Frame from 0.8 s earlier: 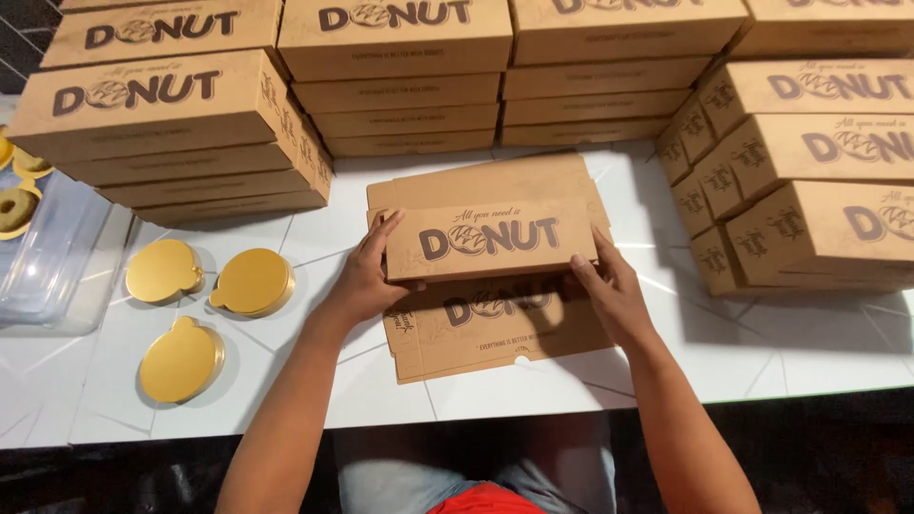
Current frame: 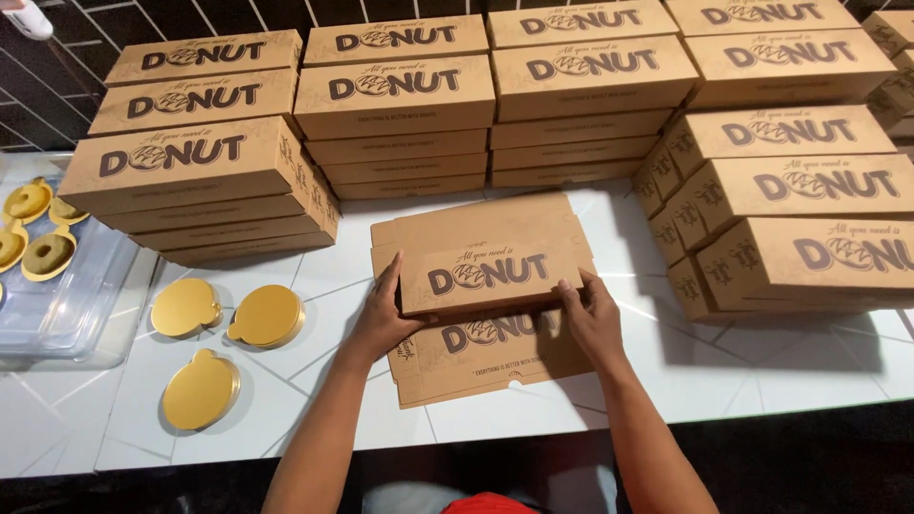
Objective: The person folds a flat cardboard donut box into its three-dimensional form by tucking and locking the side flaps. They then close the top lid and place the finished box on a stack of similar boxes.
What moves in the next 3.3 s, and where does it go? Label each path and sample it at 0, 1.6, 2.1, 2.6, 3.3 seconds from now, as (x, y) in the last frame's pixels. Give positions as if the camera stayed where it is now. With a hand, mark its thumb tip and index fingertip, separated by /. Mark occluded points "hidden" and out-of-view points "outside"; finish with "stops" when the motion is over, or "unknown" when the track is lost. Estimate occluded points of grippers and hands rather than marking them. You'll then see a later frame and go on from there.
folded cardboard donut box: (494, 277) hidden (780, 108) stops
left hand: (437, 321)/(398, 250) (417, 297)/(409, 282) (417, 297)/(410, 282) (414, 298)/(409, 284) (392, 293)/(396, 278)

